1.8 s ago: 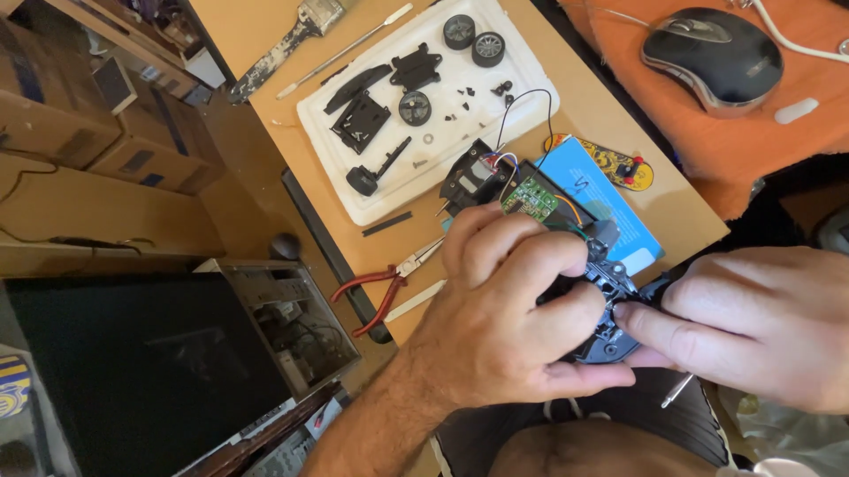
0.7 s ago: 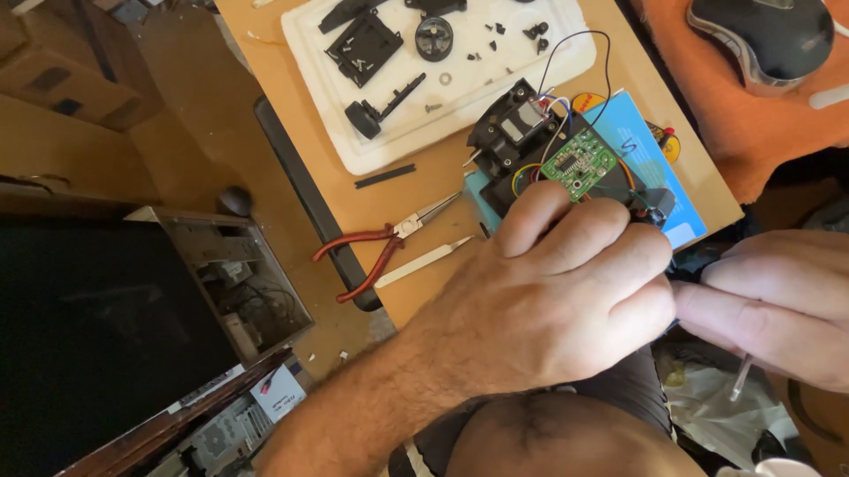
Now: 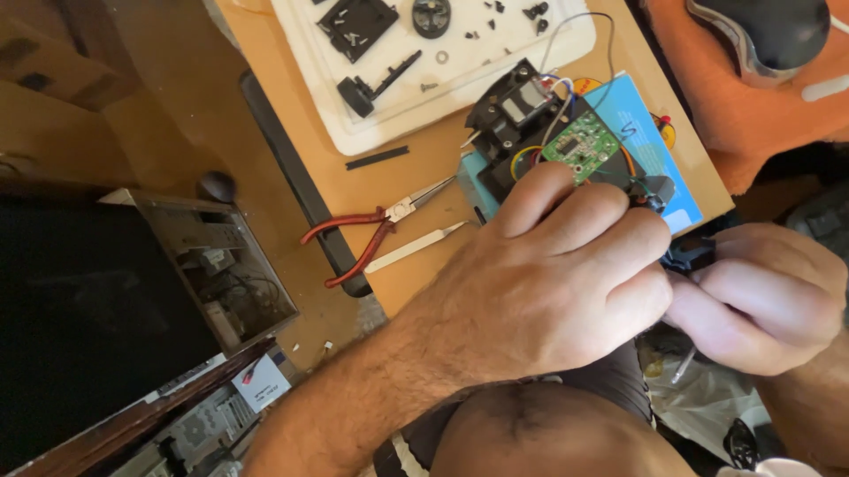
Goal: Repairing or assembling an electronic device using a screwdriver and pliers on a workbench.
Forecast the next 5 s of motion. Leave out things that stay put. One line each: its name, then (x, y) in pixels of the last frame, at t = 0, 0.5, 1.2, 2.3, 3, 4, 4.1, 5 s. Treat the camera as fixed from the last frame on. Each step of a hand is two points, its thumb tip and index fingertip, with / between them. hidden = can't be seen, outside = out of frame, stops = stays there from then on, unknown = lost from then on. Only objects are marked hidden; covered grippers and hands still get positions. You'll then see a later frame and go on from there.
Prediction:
green and black screwdriver: (691, 355) (710, 346) (707, 327) (730, 356) (745, 361) (738, 354) (743, 336) (721, 353)
left hand: (626, 240)/(603, 296) (642, 242)/(613, 293) (608, 235)/(596, 298) (606, 228)/(590, 299) (596, 225)/(584, 300) (599, 222)/(583, 300) (604, 220)/(581, 299) (604, 221)/(580, 293)
right hand: (663, 280)/(666, 285) (669, 304)/(675, 280) (646, 293)/(670, 289) (670, 278)/(746, 277) (667, 282)/(752, 274) (683, 278)/(744, 279) (693, 277)/(751, 279) (683, 259)/(737, 288)

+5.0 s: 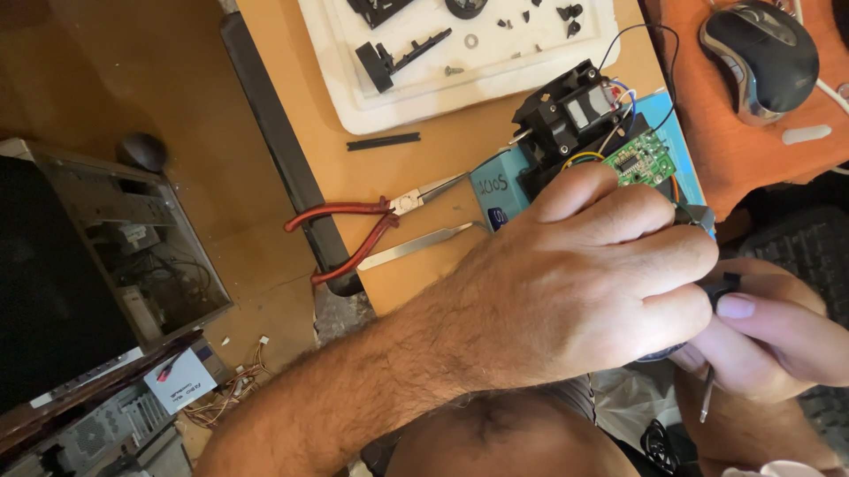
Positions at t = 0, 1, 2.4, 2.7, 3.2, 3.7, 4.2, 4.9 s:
green and black screwdriver: (712, 371) (734, 365) (739, 394) (736, 393) (733, 390) (728, 387) (719, 399) (732, 411)
left hand: (677, 236)/(638, 311) (691, 241)/(652, 312) (696, 247)/(664, 317) (687, 246)/(653, 319) (693, 248)/(648, 313) (700, 246)/(651, 310) (708, 257)/(665, 312) (703, 252)/(667, 310)
right hand: (677, 278)/(735, 310) (676, 297)/(755, 303) (686, 287)/(727, 300) (696, 286)/(747, 300) (705, 284)/(701, 306) (699, 277)/(699, 302) (652, 295)/(699, 317) (671, 382)/(658, 313)

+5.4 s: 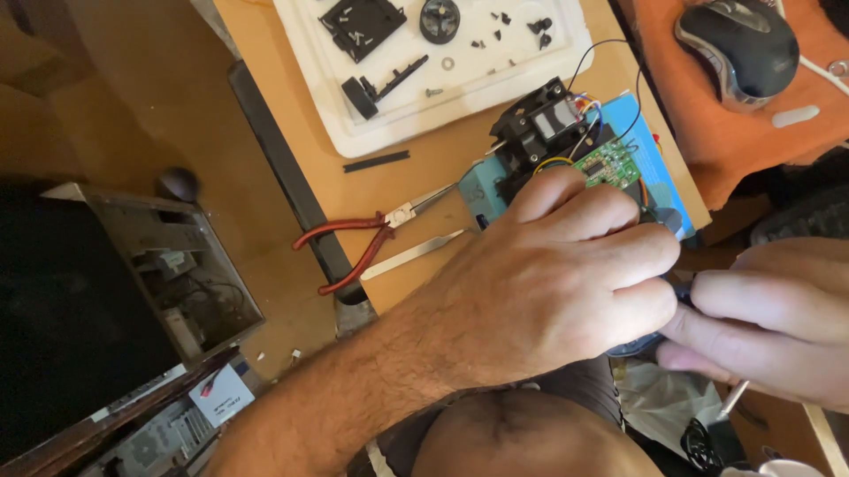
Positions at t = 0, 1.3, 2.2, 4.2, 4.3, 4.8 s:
black toy car chassis with green circuit board: (612, 205) (615, 212) (622, 210) (625, 191) (614, 193) (603, 193)
green and black screwdriver: (739, 388) (713, 322) (649, 365) hidden (702, 332) (734, 314)
left hand: (638, 246)/(599, 306) (675, 266)/(643, 303) (639, 293)/(634, 312) (647, 375)/(600, 298) (608, 380)/(601, 290) (590, 357)/(604, 280)
right hand: (661, 344)/(659, 294) (678, 330)/(642, 313) (677, 342)/(613, 314) unknown

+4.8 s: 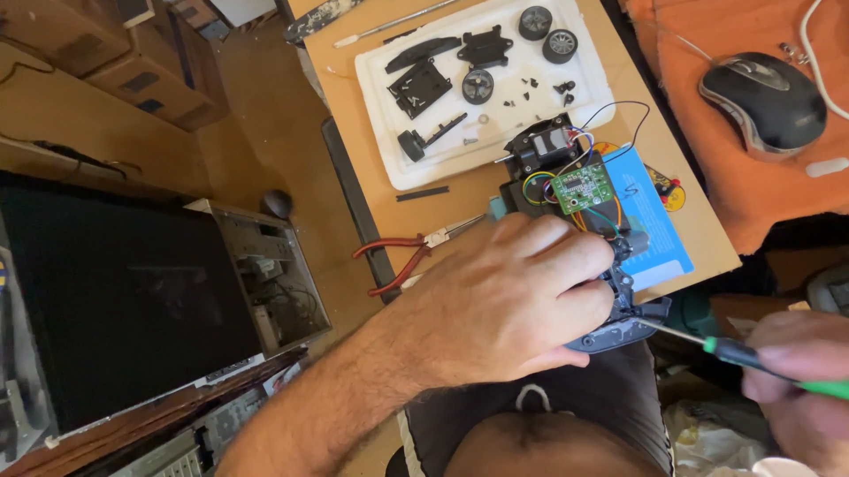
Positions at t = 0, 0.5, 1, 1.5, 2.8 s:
black toy car chassis with green circuit board: (588, 229) (586, 227) (585, 228) (586, 226) (568, 224)
green and black screwdriver: (743, 355) (711, 330) (718, 332) (723, 325) (770, 359)
left hand: (576, 371)/(579, 300) (577, 372)/(570, 304) (577, 372)/(570, 304) (579, 369)/(574, 307) (582, 287)/(543, 314)
right hand: (791, 394)/(767, 346) (775, 367)/(738, 334) (767, 361)/(740, 330) (792, 354)/(747, 325) (798, 378)/(792, 370)

